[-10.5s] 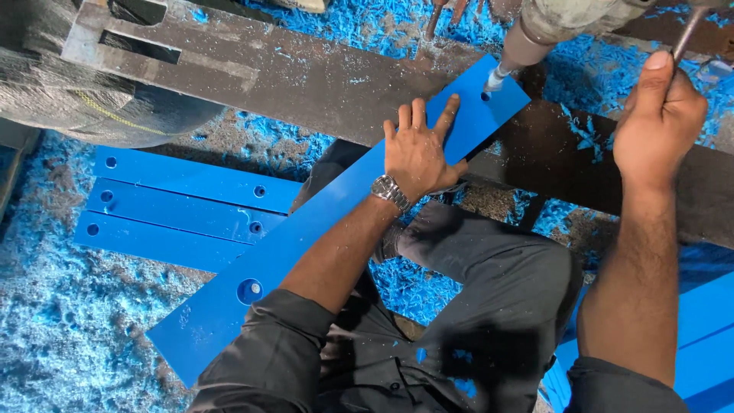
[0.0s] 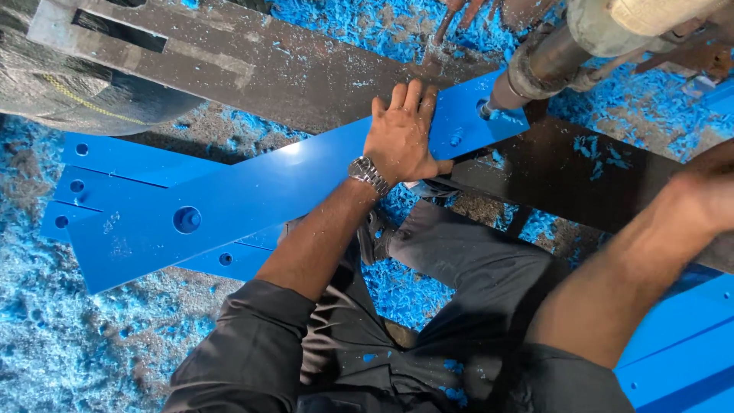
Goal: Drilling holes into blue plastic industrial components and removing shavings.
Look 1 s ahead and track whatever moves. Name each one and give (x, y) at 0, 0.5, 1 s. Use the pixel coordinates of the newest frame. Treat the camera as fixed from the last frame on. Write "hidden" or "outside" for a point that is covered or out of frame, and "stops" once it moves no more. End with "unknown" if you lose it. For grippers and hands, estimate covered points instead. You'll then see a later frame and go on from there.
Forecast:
long blue plastic strip with holes: (300, 179) (314, 193) (308, 198)

